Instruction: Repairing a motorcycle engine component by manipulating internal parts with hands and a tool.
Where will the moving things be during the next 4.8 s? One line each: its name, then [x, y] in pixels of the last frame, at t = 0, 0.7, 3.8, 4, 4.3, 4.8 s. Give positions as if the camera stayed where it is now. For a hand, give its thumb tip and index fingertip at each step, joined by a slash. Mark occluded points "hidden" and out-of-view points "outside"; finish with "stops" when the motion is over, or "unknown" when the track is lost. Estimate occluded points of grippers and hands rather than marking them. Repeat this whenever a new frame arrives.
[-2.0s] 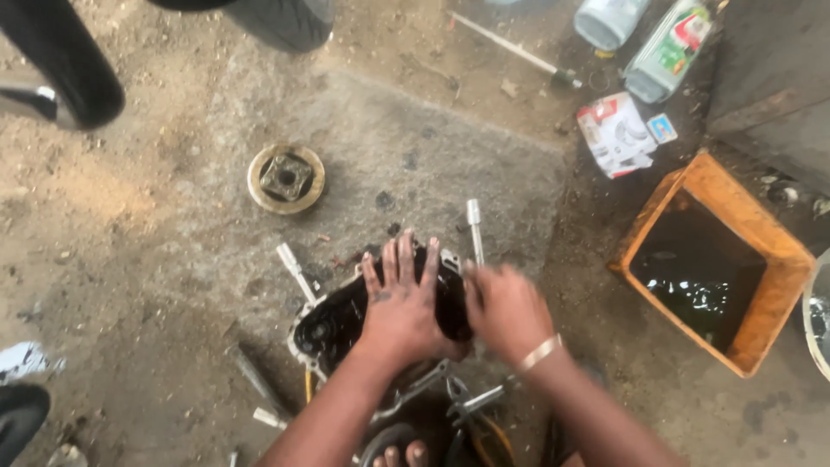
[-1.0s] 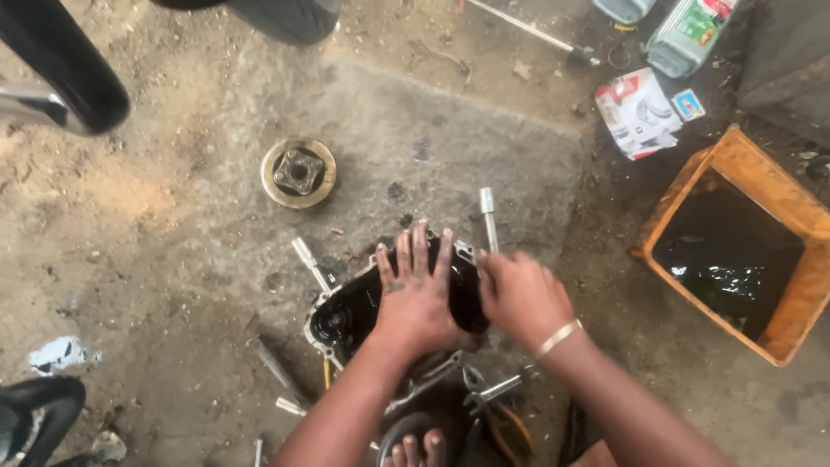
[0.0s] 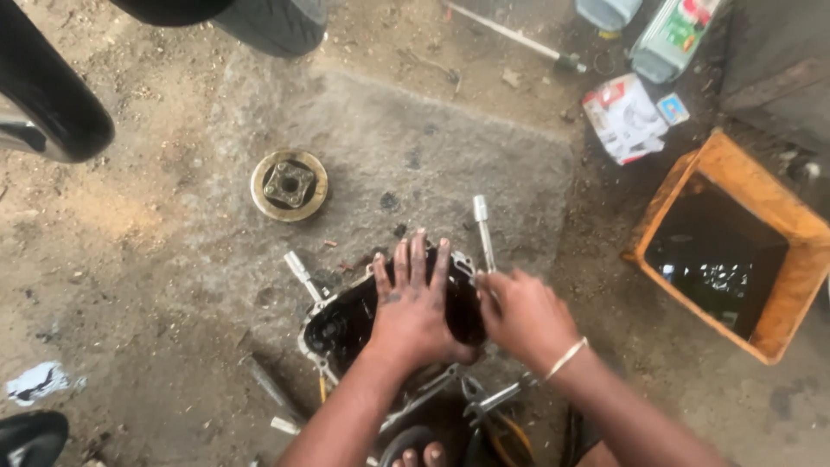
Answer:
oily engine clutch cover: [389, 332] [395, 323] [394, 338] [394, 338] [393, 333] [414, 354]
small metal scraper blade: [476, 280] [477, 260] [512, 316] [482, 292] [458, 275] [468, 273]
right hand: [484, 291]/[480, 279] [482, 280]/[480, 267] [534, 336]/[522, 310] [494, 319]/[487, 290] [478, 304]/[457, 271] [480, 298]/[470, 273]

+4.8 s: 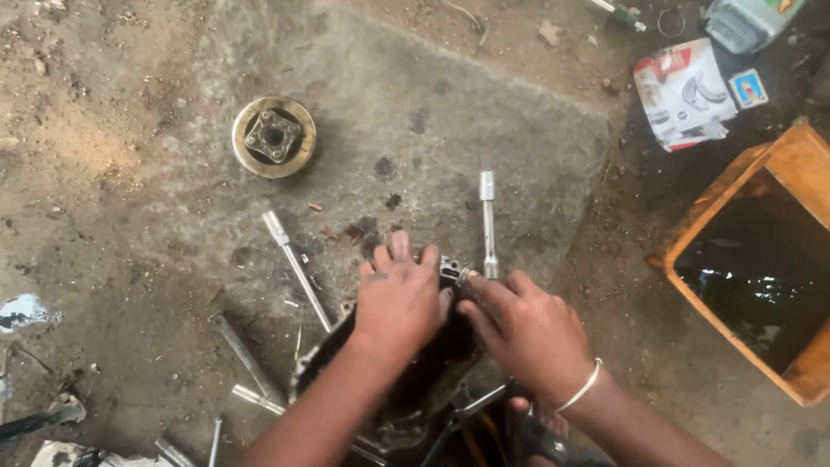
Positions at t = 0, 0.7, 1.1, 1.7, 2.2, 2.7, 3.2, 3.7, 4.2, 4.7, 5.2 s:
oily engine clutch cover: [396, 350] [411, 355] [415, 356] [414, 357] [415, 355] [425, 360] [419, 356] [416, 353] [409, 347] [404, 344] [403, 339]
small metal scraper blade: [464, 276] [473, 278] [470, 268] [471, 265] [482, 278] [490, 287] [486, 278] [484, 280] [470, 264] [478, 273] [474, 273]
left hand: [448, 298]/[424, 260] [455, 292]/[431, 264] [449, 288]/[428, 266] [455, 300]/[427, 263] [462, 302]/[430, 263] [470, 303]/[433, 261] [468, 303]/[433, 260] [467, 302]/[434, 259] [467, 304]/[437, 257] [464, 307]/[443, 255] [465, 308]/[446, 246]
right hand: [472, 309]/[467, 276] [482, 302]/[474, 277] [477, 295]/[478, 278] [476, 289]/[477, 273] [490, 306]/[483, 279] [497, 310]/[494, 288] [491, 303]/[485, 276] [492, 304]/[485, 276] [481, 293]/[478, 276] [481, 295]/[480, 275] [489, 297]/[483, 274]

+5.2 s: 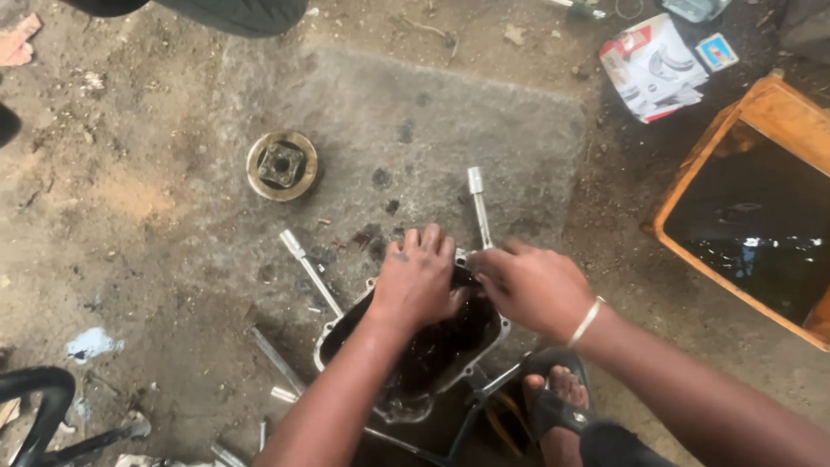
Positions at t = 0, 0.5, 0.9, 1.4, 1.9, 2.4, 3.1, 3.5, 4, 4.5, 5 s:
oily engine clutch cover: [412, 333] [409, 336] [408, 338] [409, 339] [403, 337] [403, 340] [400, 323] [404, 321] [400, 321] [399, 327] [399, 329]
small metal scraper blade: [468, 261] [458, 268] [437, 266] [438, 260] [442, 262] [448, 260] [450, 259] [448, 258] [458, 275] [448, 270] [487, 286]
left hand: [466, 296]/[442, 241] [399, 297]/[376, 268] [392, 295]/[381, 269] [391, 289]/[387, 269] [393, 290]/[392, 267] [398, 290]/[396, 260] [396, 278]/[398, 249] [403, 284]/[409, 251] [401, 284]/[412, 254] [409, 285]/[424, 259] [410, 289]/[423, 255]
right hand: [484, 282]/[477, 261] [467, 288]/[471, 272] [442, 282]/[450, 271] [443, 279]/[447, 267] [451, 275]/[451, 264] [452, 277]/[458, 270] [463, 281]/[454, 255] [453, 273]/[465, 262] [459, 293]/[460, 273] [456, 289]/[462, 272] [500, 301]/[488, 275]

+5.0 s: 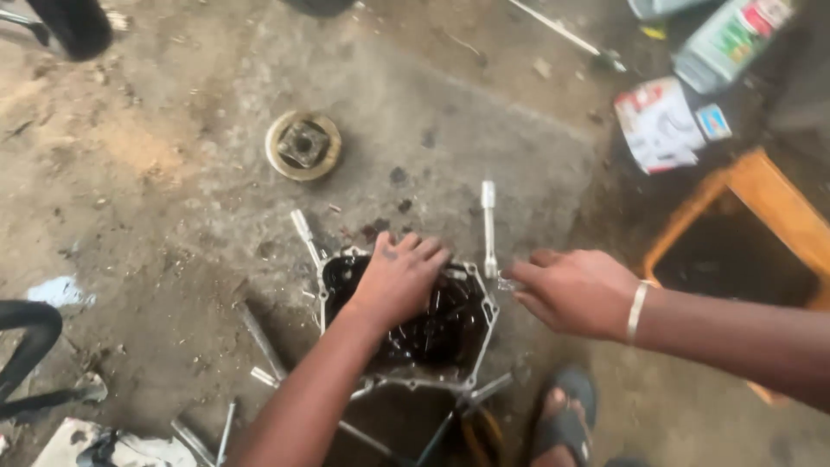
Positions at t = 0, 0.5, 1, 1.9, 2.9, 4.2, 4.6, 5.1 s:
oily engine clutch cover: [407, 318] [436, 313] [420, 310] [430, 298] [429, 299] [436, 294] stops
small metal scraper blade: [507, 283] [486, 262] [479, 264] [474, 257] [482, 268] [752, 342] [697, 341] [645, 340]
left hand: [427, 279]/[445, 248] [449, 319]/[334, 328] [441, 357]/[369, 332] [424, 346]/[375, 313] [414, 340]/[367, 303] outside/[351, 459] unknown
right hand: [519, 297]/[508, 273] [501, 281]/[490, 261] [493, 275]/[488, 261] [485, 274]/[484, 260] [488, 278]/[489, 269] [754, 372]/[766, 324] outside unknown

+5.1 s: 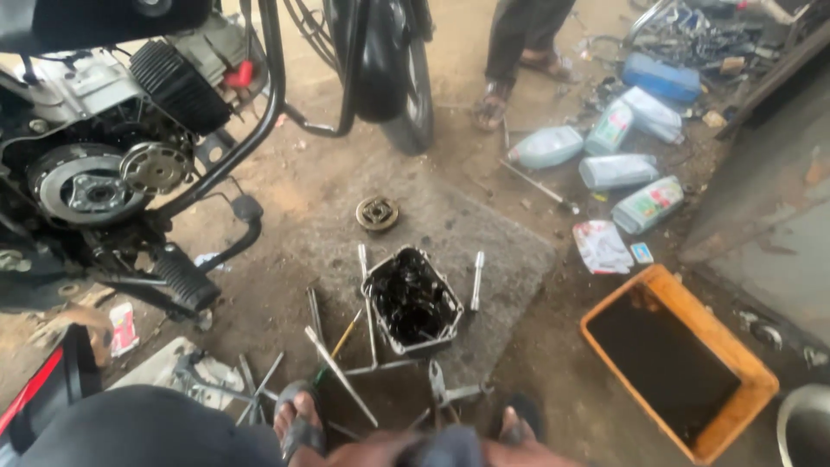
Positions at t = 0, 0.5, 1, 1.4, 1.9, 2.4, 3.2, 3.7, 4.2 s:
small metal scraper blade: [518, 297] [504, 309] [457, 301] [466, 304] [468, 299] [470, 296] [466, 291] stops

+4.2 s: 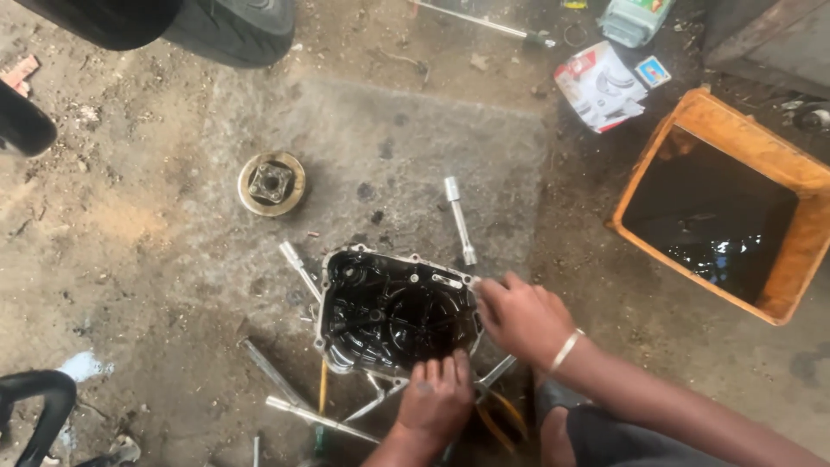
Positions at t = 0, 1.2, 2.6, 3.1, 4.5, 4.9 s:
small metal scraper blade: [476, 283] [427, 263] [427, 268] [425, 264] [436, 268] [430, 263]
left hand: [458, 374]/[454, 350] [466, 396]/[459, 362] [463, 382]/[455, 368] [464, 380]/[452, 377] [460, 376]/[456, 365] [474, 383]/[461, 372]
right hand: [481, 306]/[479, 289] [441, 277]/[444, 269] [434, 276]/[442, 268] [433, 272]/[440, 268] [447, 283]/[460, 284] [441, 281]/[453, 276]

